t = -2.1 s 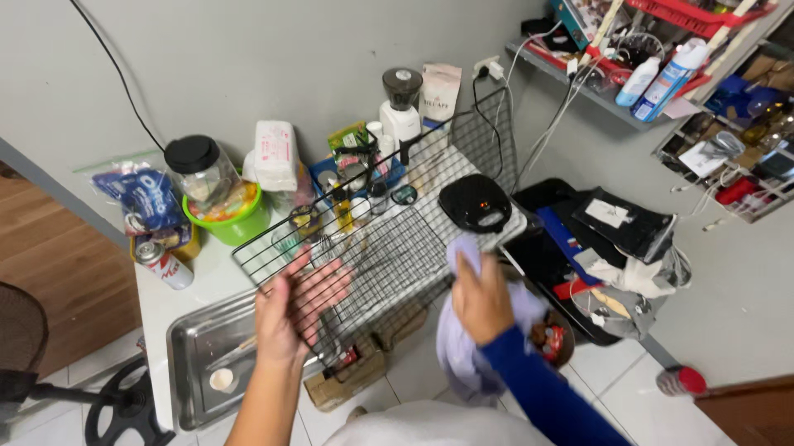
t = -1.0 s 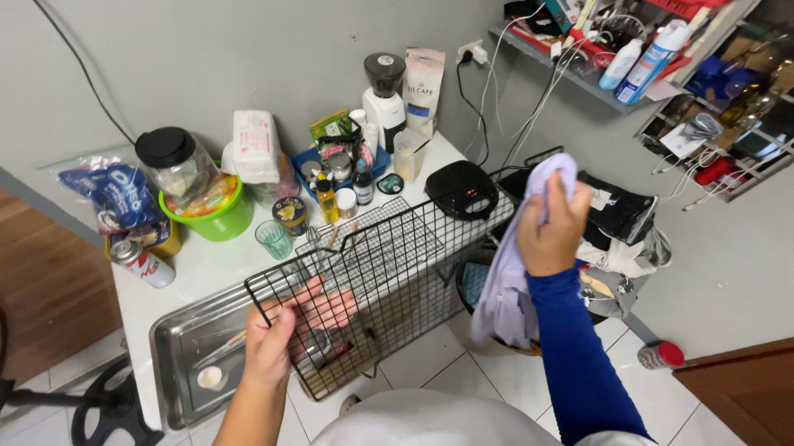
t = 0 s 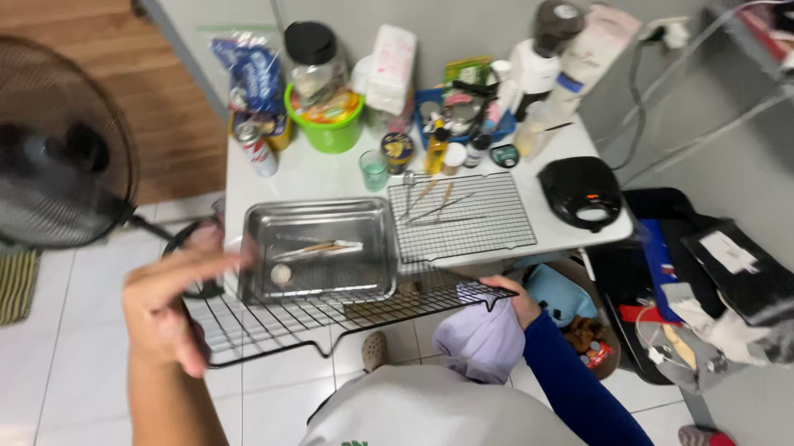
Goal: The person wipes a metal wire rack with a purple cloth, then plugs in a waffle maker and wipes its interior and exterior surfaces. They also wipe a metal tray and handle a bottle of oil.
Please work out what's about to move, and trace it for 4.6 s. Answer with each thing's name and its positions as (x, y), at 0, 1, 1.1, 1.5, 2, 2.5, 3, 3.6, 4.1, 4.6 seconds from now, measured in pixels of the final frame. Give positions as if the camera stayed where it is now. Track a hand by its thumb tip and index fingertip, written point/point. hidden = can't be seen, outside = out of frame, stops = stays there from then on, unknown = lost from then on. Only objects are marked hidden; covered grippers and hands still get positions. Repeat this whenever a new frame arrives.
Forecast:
black wire cooling rack: (347, 310) (329, 263) (331, 265) (333, 266) (326, 255) (323, 258) (305, 248) (305, 241) (299, 236) (299, 236)
purple cloth: (480, 337) (419, 306) (421, 304) (422, 314) (413, 320) (392, 323) (387, 303) (382, 309) (412, 308) (515, 290)
metal baking tray: (320, 250) (320, 250) (320, 250) (320, 250) (320, 250) (314, 246) (299, 241) stops
left hand: (181, 369)/(235, 262) (254, 242)/(244, 238) (258, 248)/(247, 240) (264, 248)/(249, 239) (243, 291)/(239, 303) (272, 295)/(281, 313) (260, 298)/(274, 312) (257, 290)/(270, 302) (348, 310)/(350, 317) (502, 290)/(506, 280)
right hand: (488, 281)/(477, 284) (397, 277)/(409, 288) (395, 277)/(409, 290) (418, 317)/(434, 299) (403, 309)/(421, 308) (394, 289)/(403, 300) (377, 266)/(389, 266) (375, 266)/(384, 272) (437, 295)/(442, 295) (515, 268)/(508, 262)

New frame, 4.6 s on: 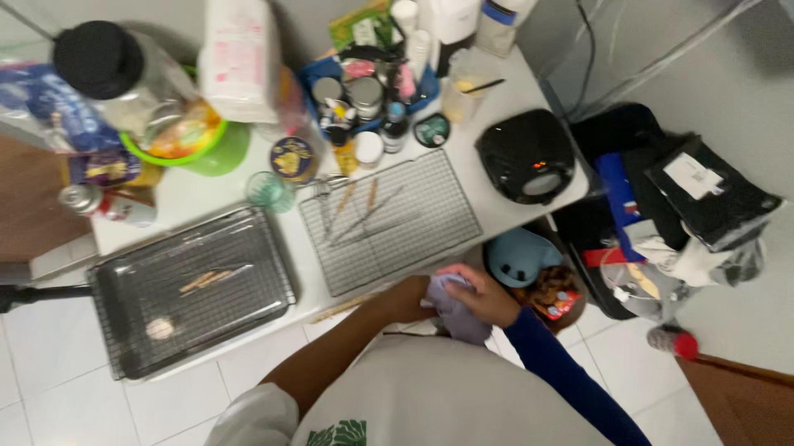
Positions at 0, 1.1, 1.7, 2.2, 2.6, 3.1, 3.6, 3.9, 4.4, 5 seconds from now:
purple cloth: (457, 310) (517, 265) (516, 262) (518, 258) (521, 259) (564, 254) (595, 244) (600, 214) (573, 219) (552, 220)
black donut waffle maker: (526, 156) (533, 164) (537, 157) (536, 145) (531, 141) stops
left hand: (442, 314)/(446, 296) (517, 274)/(502, 272) (514, 271)/(506, 268) (516, 270)/(512, 264) (532, 261)/(531, 256) (529, 281)/(514, 288) (587, 249)/(576, 235) (577, 213)/(577, 210) (524, 229)/(527, 237) (560, 221)/(560, 217)
right hand: (452, 286)/(445, 275) (558, 208)/(555, 199) (561, 102)/(562, 81) (569, 93)/(576, 69) (542, 253)/(532, 267) (602, 232)/(596, 229) (616, 226)/(607, 226) (646, 215)/(640, 195) (623, 187)/(612, 176) (521, 167)/(524, 171)

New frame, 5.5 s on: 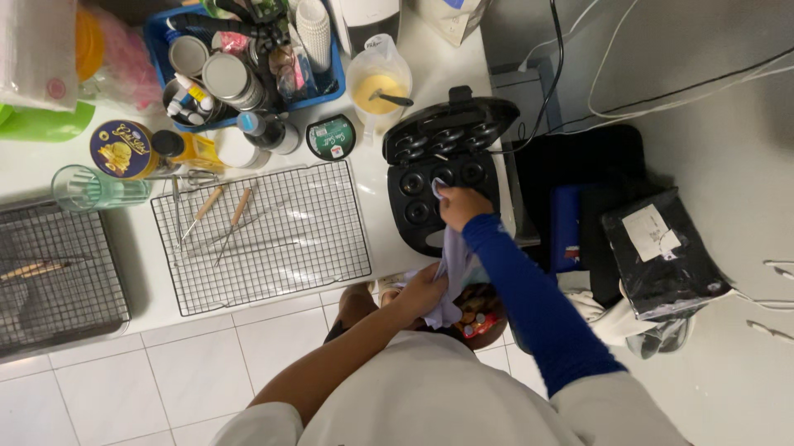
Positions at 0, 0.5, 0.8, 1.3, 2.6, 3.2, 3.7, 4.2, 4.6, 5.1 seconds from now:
purple cloth: (452, 263) (460, 270) (456, 277) (440, 282) (437, 261) (442, 285) (431, 281) (422, 291) (423, 280) (424, 269)
left hand: (447, 279)/(456, 270) (452, 287)/(457, 280) (452, 285)/(456, 279) (438, 295)/(442, 292) (422, 294)/(426, 285) (432, 310)/(435, 302) (432, 311)/(437, 306) (429, 308)/(433, 302) (418, 295)/(425, 289) (417, 296)/(423, 287)
right hand: (445, 200)/(439, 192) (463, 208)/(464, 191) (461, 225)/(456, 210) (438, 234)/(433, 211) (434, 206)/(430, 195) (442, 234)/(433, 210) (429, 236)/(424, 220) (412, 237)/(413, 223) (421, 217)/(416, 188) (426, 205)/(424, 189)

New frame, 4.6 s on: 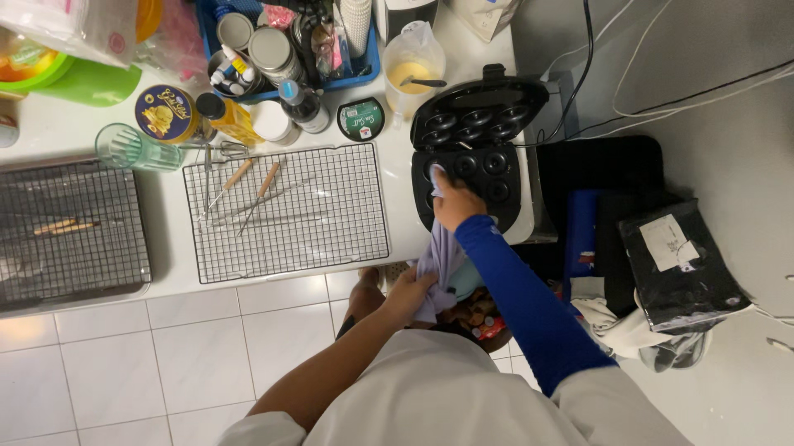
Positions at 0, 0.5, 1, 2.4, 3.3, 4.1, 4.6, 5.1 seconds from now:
purple cloth: (439, 260) (440, 250) (441, 267) (485, 243) (453, 302) (490, 252) (537, 257) (710, 343)
left hand: (435, 274)/(440, 270) (433, 275)/(438, 268) (440, 282)/(443, 273) (479, 272)/(476, 271) (433, 269)/(429, 258) (480, 282)/(490, 268) (439, 309)/(452, 279) (476, 347)/(509, 334)
right hand: (441, 199)/(437, 170) (444, 188)/(443, 173) (451, 212)/(450, 200) (509, 226)/(496, 227) (481, 302)/(474, 300) (505, 282)/(480, 279) (591, 238)/(601, 219) (780, 291)/outside

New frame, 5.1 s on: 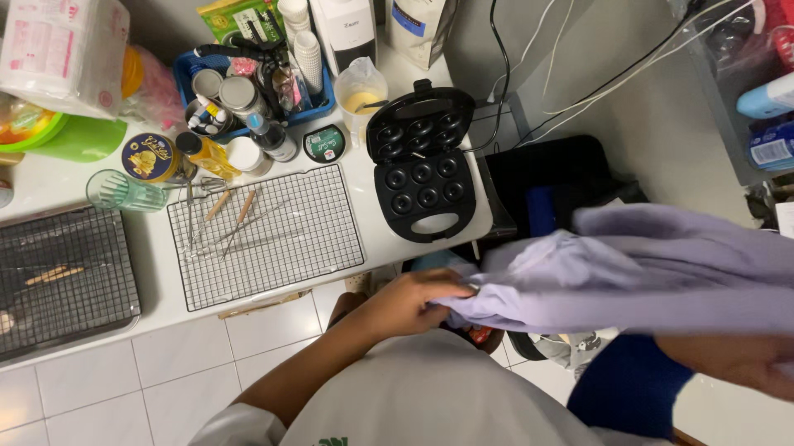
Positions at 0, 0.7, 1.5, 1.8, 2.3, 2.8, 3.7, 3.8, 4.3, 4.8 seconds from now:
purple cloth: (620, 273) (591, 237) (487, 203) (420, 294) (445, 243) (612, 229) (465, 214) (459, 323) (584, 197) (430, 317)
left hand: (438, 312)/(463, 295) (421, 316)/(440, 299) (420, 294)/(429, 271) (416, 316)/(425, 294) (426, 291)/(438, 273) (451, 294)/(460, 275) (454, 312)/(467, 297) (447, 319)/(460, 302) (443, 305)/(458, 286) (413, 301)/(422, 288)
right hand: (671, 227)/(695, 206) (590, 219)/(614, 189) (489, 236)/(476, 218) (443, 252)/(426, 234) (461, 248)/(449, 233) (568, 225)/(569, 210) (463, 257)/(455, 247) (444, 267)/(435, 259) (513, 246)/(509, 226) (435, 300)/(425, 300)

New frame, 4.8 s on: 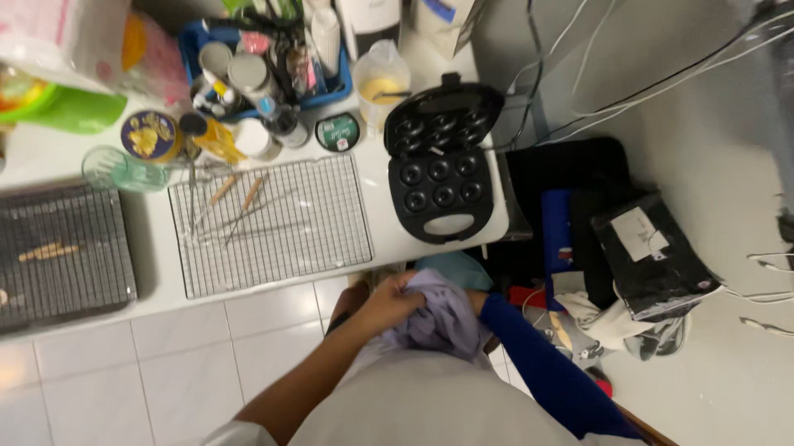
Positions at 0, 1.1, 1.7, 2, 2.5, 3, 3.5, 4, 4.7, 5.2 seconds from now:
purple cloth: (437, 316) (424, 321) (427, 282) (443, 258) (425, 228) (409, 247) (404, 266) (452, 186) (438, 176) (441, 186)
black donut waffle maker: (440, 157) (440, 157) (440, 157) (440, 157) (440, 157) (440, 157) (440, 157) (440, 157) (462, 114) (461, 117)
left hand: (422, 302)/(432, 288) (403, 309)/(410, 302) (412, 334)/(400, 323) (388, 260)/(389, 262) (407, 319)/(401, 316) (393, 320)/(387, 315) (355, 250)/(359, 256) (418, 198)/(425, 191) (435, 87)/(442, 70) (437, 88)/(446, 73)
right hand: (442, 297)/(432, 295) (437, 326)/(434, 329) (492, 234)/(501, 220) (506, 258)/(522, 254) (429, 209)/(430, 203) (418, 220)/(426, 221) (476, 278)/(483, 284) (466, 180)/(466, 173) (463, 158)/(466, 148) (448, 165)/(455, 150)

